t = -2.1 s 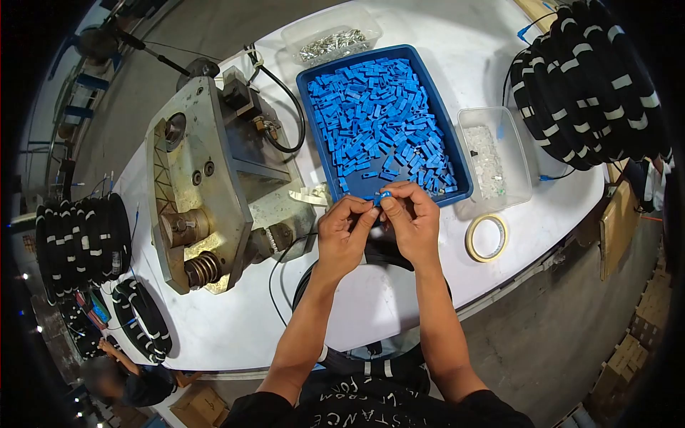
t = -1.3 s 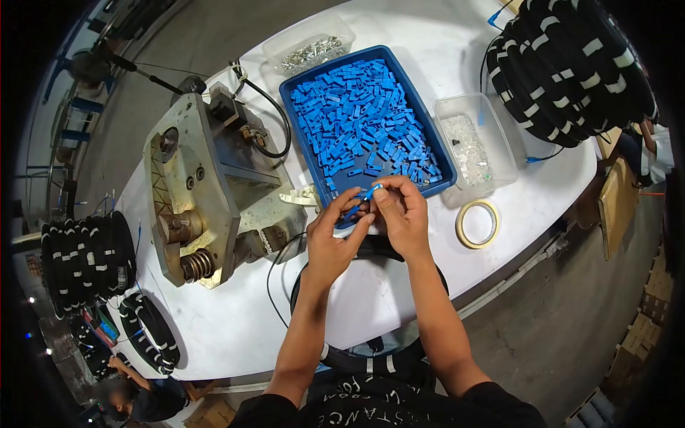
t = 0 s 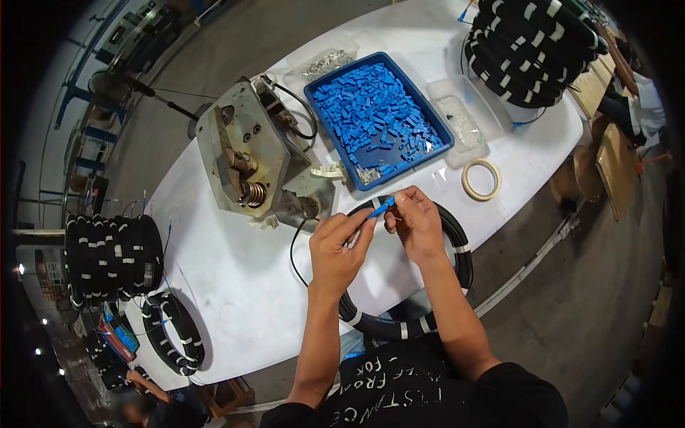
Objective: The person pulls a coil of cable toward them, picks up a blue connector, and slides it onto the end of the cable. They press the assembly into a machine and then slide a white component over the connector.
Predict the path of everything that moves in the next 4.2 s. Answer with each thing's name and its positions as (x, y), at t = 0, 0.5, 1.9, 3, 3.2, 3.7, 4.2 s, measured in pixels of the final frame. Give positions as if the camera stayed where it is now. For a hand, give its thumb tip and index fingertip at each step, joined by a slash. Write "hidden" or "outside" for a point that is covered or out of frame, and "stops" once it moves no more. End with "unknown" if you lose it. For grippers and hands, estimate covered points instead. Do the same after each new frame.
blue cable connector: (386, 203) (390, 226) (391, 222) (392, 216) (393, 216) (392, 214) (400, 209)
left hand: (371, 222)/(369, 211) (379, 241)/(375, 229) (385, 234)/(380, 230) (387, 230)/(382, 219) (388, 230)/(382, 220) (389, 225)/(386, 218) (396, 219)/(393, 209)
right hand: (399, 195)/(398, 198) (404, 215)/(403, 221) (406, 212)/(404, 217) (405, 207)/(401, 210) (404, 208)/(401, 211) (403, 204)/(403, 214) (409, 200)/(408, 211)

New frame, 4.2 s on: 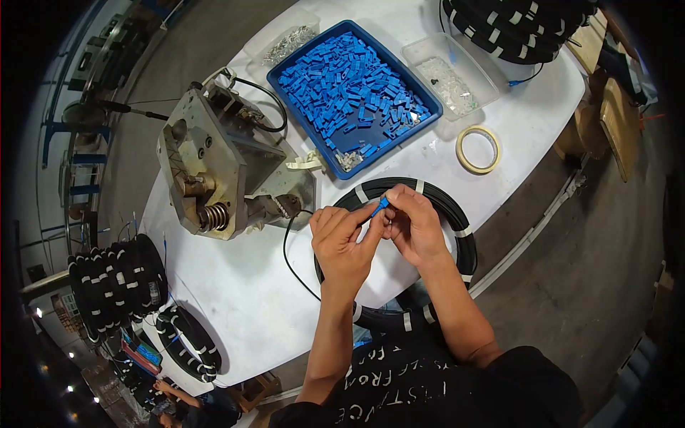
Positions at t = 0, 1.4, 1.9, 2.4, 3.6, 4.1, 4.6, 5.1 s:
blue cable connector: (382, 203) (457, 133) (442, 125) (441, 121) (426, 114) (425, 115) (423, 113) (417, 110)
left hand: (379, 216)/(374, 206) (449, 141)/(453, 122) (440, 131)/(438, 123) (438, 125)/(436, 121) (424, 120)/(424, 116) (425, 123)/(424, 117) (421, 122)/(422, 117) (414, 119)/(418, 118)
right hand: (393, 191)/(393, 204) (459, 136)/(458, 131) (473, 96)/(468, 90) (455, 105)/(451, 106) (440, 103)/(434, 95) (437, 103)/(431, 98) (433, 103)/(426, 96) (424, 107)/(417, 95)

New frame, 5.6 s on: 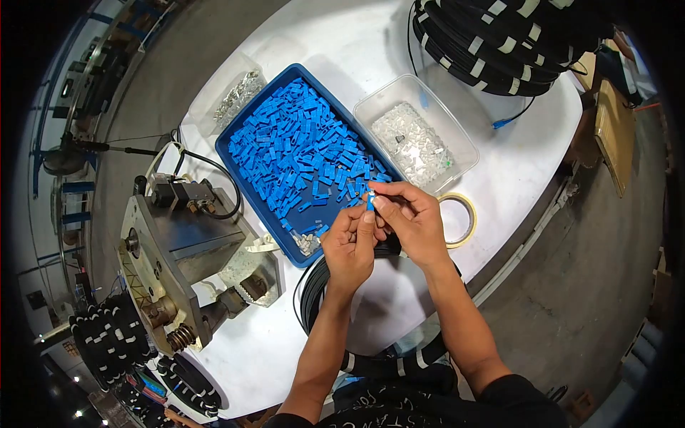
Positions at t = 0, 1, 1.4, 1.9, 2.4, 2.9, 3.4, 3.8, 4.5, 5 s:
black cable coil with white tape bands: (378, 304) (378, 304) (378, 304) (378, 304) (344, 322) (337, 323) (339, 327) (335, 330) (335, 322) (333, 328)
blue cable connector: (370, 200) (389, 206) (389, 230) (312, 269) (303, 257) (340, 259) hidden hidden hidden hidden
small white connector cap: (371, 192) (394, 197) hidden hidden hidden hidden hidden hidden hidden hidden
left hand: (369, 215)/(374, 208) (387, 227)/(384, 228) (374, 260)/(369, 256) (289, 303)/(283, 293) (283, 365)/(248, 359) (267, 352)/(251, 336) (274, 335)/(265, 316) (269, 350)/(231, 335) (270, 332)/(255, 314) (269, 336)/(235, 319)
right hand: (377, 202)/(370, 186) (397, 218)/(396, 207) (390, 253)/(395, 246) (307, 292)/(310, 283) (291, 288)/(293, 278) (328, 291)/(332, 284) (341, 333)/(344, 314) (300, 326)/(284, 300) (317, 316)/(310, 295) (316, 320)/(303, 291)

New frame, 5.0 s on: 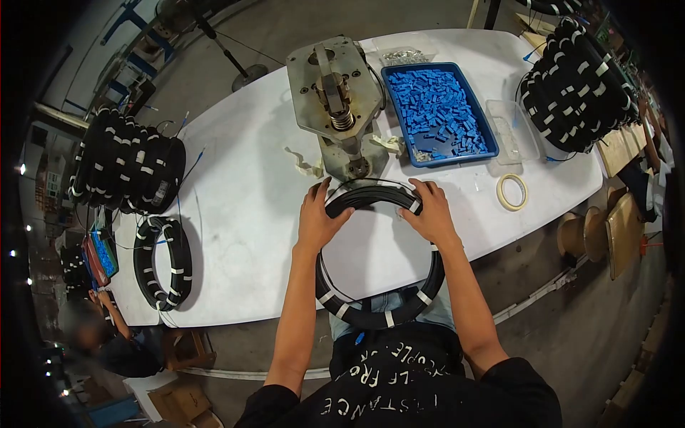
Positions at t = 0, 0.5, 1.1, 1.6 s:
left hand: (350, 211)/(328, 179) (380, 233)/(367, 207) (474, 201)/(475, 188) (498, 179)/(501, 166)
right hand: (404, 213)/(412, 181) (411, 223)/(418, 195) (511, 204)/(514, 199) (502, 196)/(527, 175)

